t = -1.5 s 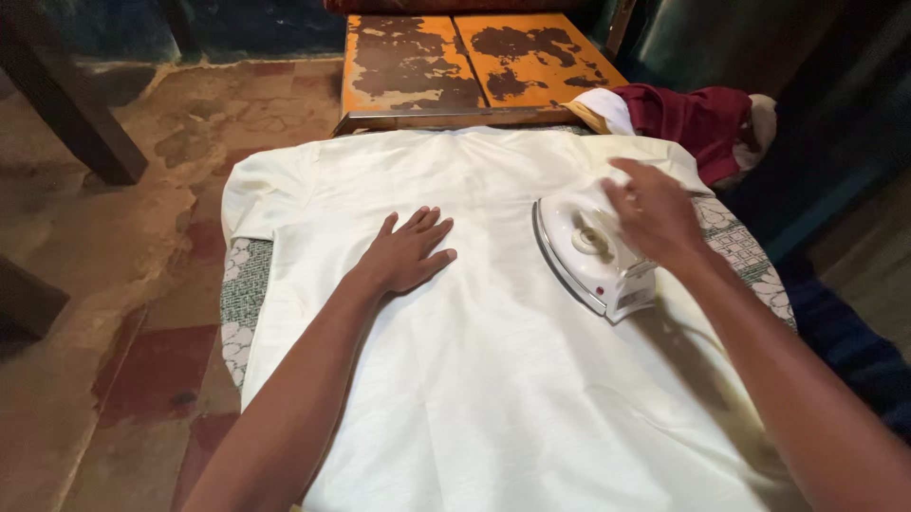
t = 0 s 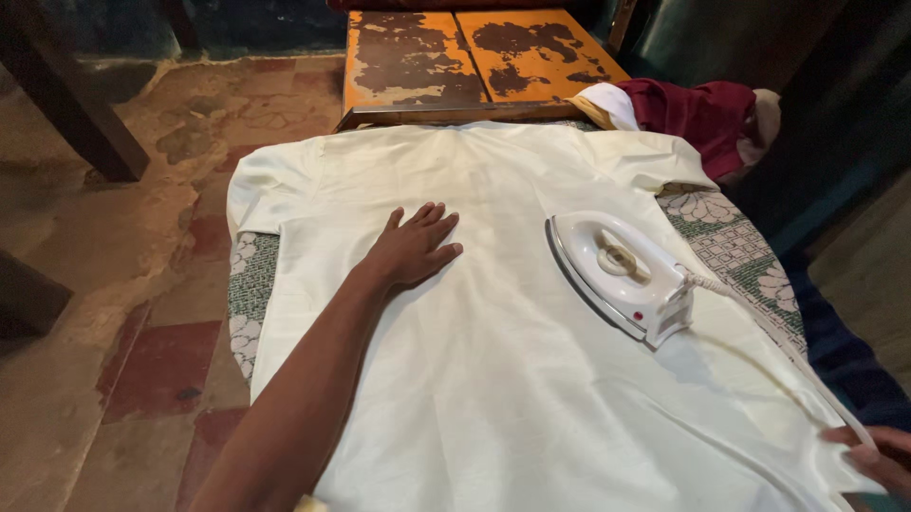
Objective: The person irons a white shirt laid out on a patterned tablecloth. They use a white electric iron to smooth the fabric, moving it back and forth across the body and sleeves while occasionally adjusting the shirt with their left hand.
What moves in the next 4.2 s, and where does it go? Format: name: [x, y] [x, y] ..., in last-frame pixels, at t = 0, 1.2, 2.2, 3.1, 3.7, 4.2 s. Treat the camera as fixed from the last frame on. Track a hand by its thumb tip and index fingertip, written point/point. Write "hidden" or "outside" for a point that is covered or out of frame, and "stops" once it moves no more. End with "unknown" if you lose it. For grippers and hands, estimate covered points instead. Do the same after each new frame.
white electric iron: [621, 277] [561, 226] [536, 259] [490, 297] [447, 254] [436, 249]
left hand: [457, 249]/[454, 217] [455, 249]/[452, 216] [414, 226]/[414, 200] [310, 199]/[287, 176] [288, 207]/[261, 205] [284, 210]/[254, 190]
right hand: [818, 471]/[822, 452] [561, 203]/[574, 187] [525, 226]/[522, 207] [471, 273]/[501, 266] [410, 215]/[453, 223] [406, 216]/[446, 214]

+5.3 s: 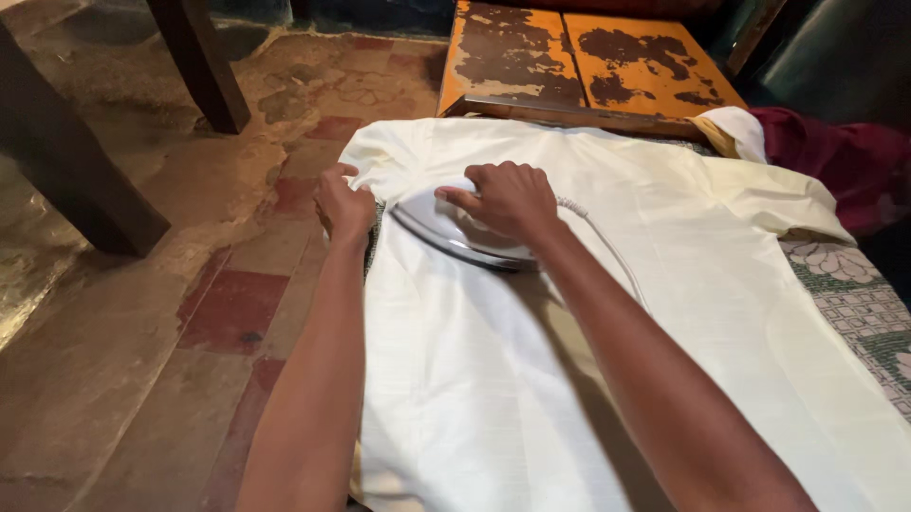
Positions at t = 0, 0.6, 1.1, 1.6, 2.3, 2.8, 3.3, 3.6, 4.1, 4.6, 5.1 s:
white electric iron: [467, 228] [478, 227] [468, 228] [470, 228] [478, 291] [464, 277] [600, 337] [650, 292] [639, 303] [645, 232] [648, 230]
white short-sleeved shirt: [591, 324] [599, 324] [597, 323] [594, 316] [594, 324] [589, 320] [578, 336] [589, 349] [578, 328] [569, 318] [580, 300]
left hand: [365, 187]/[353, 170] [361, 178]/[356, 161] [362, 175]/[352, 157] [370, 174]/[375, 146] [397, 182]/[382, 156] [388, 178]/[381, 154] [363, 175]/[365, 163] [472, 223]/[474, 180] [511, 204]/[484, 194] [548, 238]/[548, 204] [536, 229]/[534, 199]
right hand: [439, 191]/[483, 199] [443, 188]/[486, 198] [437, 191]/[483, 202] [434, 193]/[480, 204] [453, 267]/[508, 260] [429, 259]/[473, 248] [575, 310]/[618, 312] [618, 239]/[665, 261] [614, 260]/[664, 277] [616, 181]/[657, 205] [622, 182]/[664, 201]

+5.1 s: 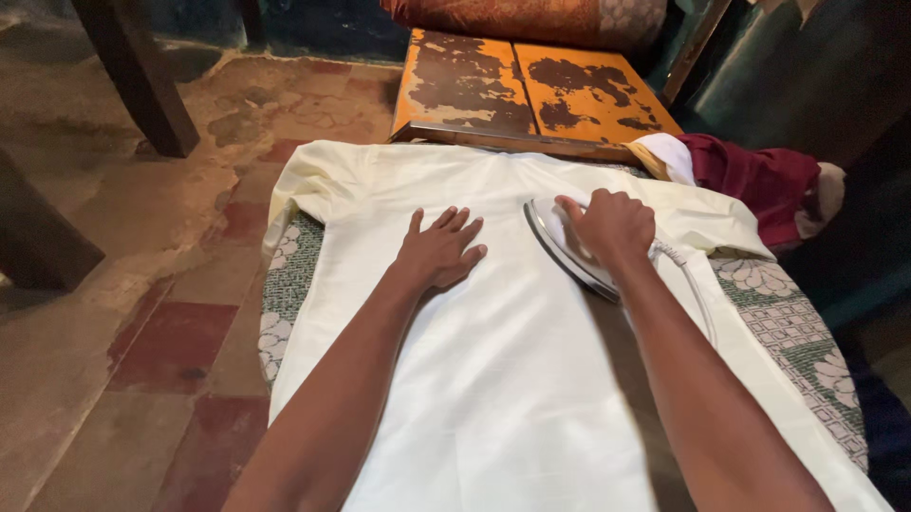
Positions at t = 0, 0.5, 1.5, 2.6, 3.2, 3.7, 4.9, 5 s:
white electric iron: [584, 247] [573, 234] [548, 196] [496, 189] [479, 189] [469, 184] [433, 173] [432, 179]
white short-sleeved shirt: [520, 338] [520, 338] [520, 338] [520, 338] [520, 338] [542, 297] stops
left hand: [480, 249]/[478, 220] [457, 228]/[448, 202] [438, 218]/[429, 193] [422, 204]/[412, 178] [395, 180]/[388, 164] [366, 195]/[362, 183] stops
right hand: [557, 203]/[597, 220] [553, 198]/[587, 204] [525, 155]/[565, 165] [478, 143]/[500, 138] [462, 147]/[475, 137] [452, 145]/[464, 140] [414, 141]/[426, 131] [408, 149]/[423, 140]

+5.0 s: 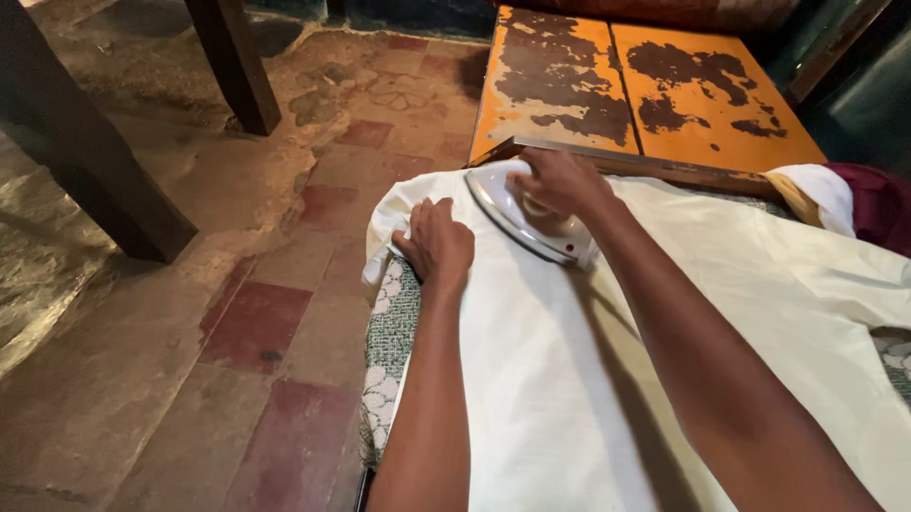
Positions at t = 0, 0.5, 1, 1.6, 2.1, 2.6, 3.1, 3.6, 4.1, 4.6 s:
white electric iron: [530, 213] [522, 227] [529, 247] [518, 260] [513, 267] [513, 285] [517, 302] [520, 339] [524, 348] [539, 360]
white short-sleeved shirt: [633, 361] [632, 361] [635, 361] [638, 366] [642, 369] [640, 369] [639, 372] [643, 381] stops
left hand: [448, 225]/[448, 205] [429, 224]/[428, 206] [420, 228]/[396, 238] [400, 216]/[388, 192] [398, 217]/[393, 174] [393, 216]/[380, 171] [385, 219]/[383, 171] [381, 220]/[382, 179] [368, 206]/[373, 188] [372, 208]/[375, 190]
right hand: [508, 180]/[523, 167] [504, 193]/[527, 189] [507, 221]/[534, 220] [503, 242]/[526, 237] [494, 250]/[520, 246] [491, 281]/[519, 267] [497, 284]/[528, 271] [501, 322]/[536, 312] [502, 339]/[541, 328] [516, 352]/[556, 339]

